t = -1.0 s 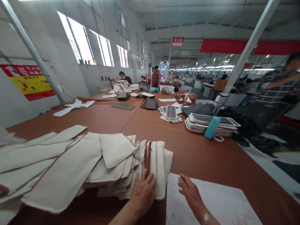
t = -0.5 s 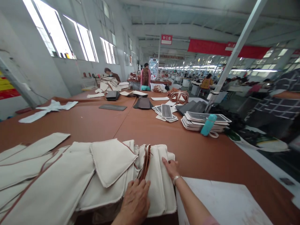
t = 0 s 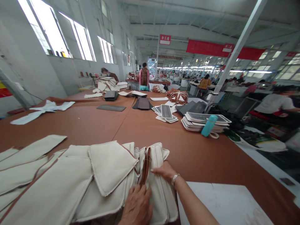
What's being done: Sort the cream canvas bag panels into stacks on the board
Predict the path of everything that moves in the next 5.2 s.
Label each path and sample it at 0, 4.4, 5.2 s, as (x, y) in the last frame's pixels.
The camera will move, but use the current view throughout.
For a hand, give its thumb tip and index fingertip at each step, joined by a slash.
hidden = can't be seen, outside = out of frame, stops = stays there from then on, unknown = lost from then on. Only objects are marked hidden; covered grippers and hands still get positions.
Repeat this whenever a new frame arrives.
cream canvas panel bundle: (162, 181) (202, 168) (202, 168)
small brown-trimmed canvas panel: (112, 166) (104, 164) (106, 180)
thick stack of canvas panels: (129, 184) (129, 184) (150, 202)
left hand: (150, 204)/(152, 189) (93, 188)/(97, 186) (76, 210)/(89, 194)

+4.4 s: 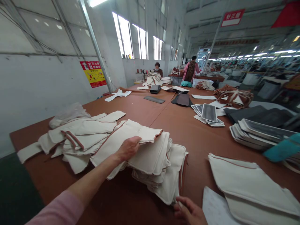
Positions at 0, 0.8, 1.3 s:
small brown-trimmed canvas panel: (146, 134) (142, 142) (169, 190)
thick stack of canvas panels: (170, 175) (157, 175) (161, 201)
left hand: (141, 143)/(142, 144) (134, 148)/(140, 145) (144, 224)/(146, 223)

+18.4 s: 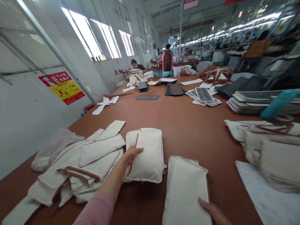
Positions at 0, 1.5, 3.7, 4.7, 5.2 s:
stack of brown-trimmed canvas panels: (146, 155) (139, 151) (136, 151) (193, 180) (192, 185)
single cream canvas panel: hidden hidden (130, 164) (141, 148) (142, 146)
left hand: (144, 148)/(144, 150) (132, 149)/(129, 150) (149, 172)/(149, 166) (140, 158)/(145, 149) (141, 153)/(146, 148)
right hand: (200, 199)/(189, 200) (224, 161)/(223, 156) (137, 156)/(137, 151) (202, 183)/(203, 181) (202, 185)/(202, 181)

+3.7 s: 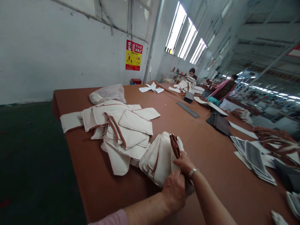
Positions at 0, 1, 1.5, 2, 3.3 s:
stack of brown-trimmed canvas panels: (177, 155) outside outside outside outside
single cream canvas panel: (163, 159) (178, 154) (183, 154) hidden outside
left hand: (186, 188)/(186, 182) (177, 164)/(183, 160) (184, 163)/(189, 161) unknown
right hand: (175, 160)/(175, 155) outside outside outside outside

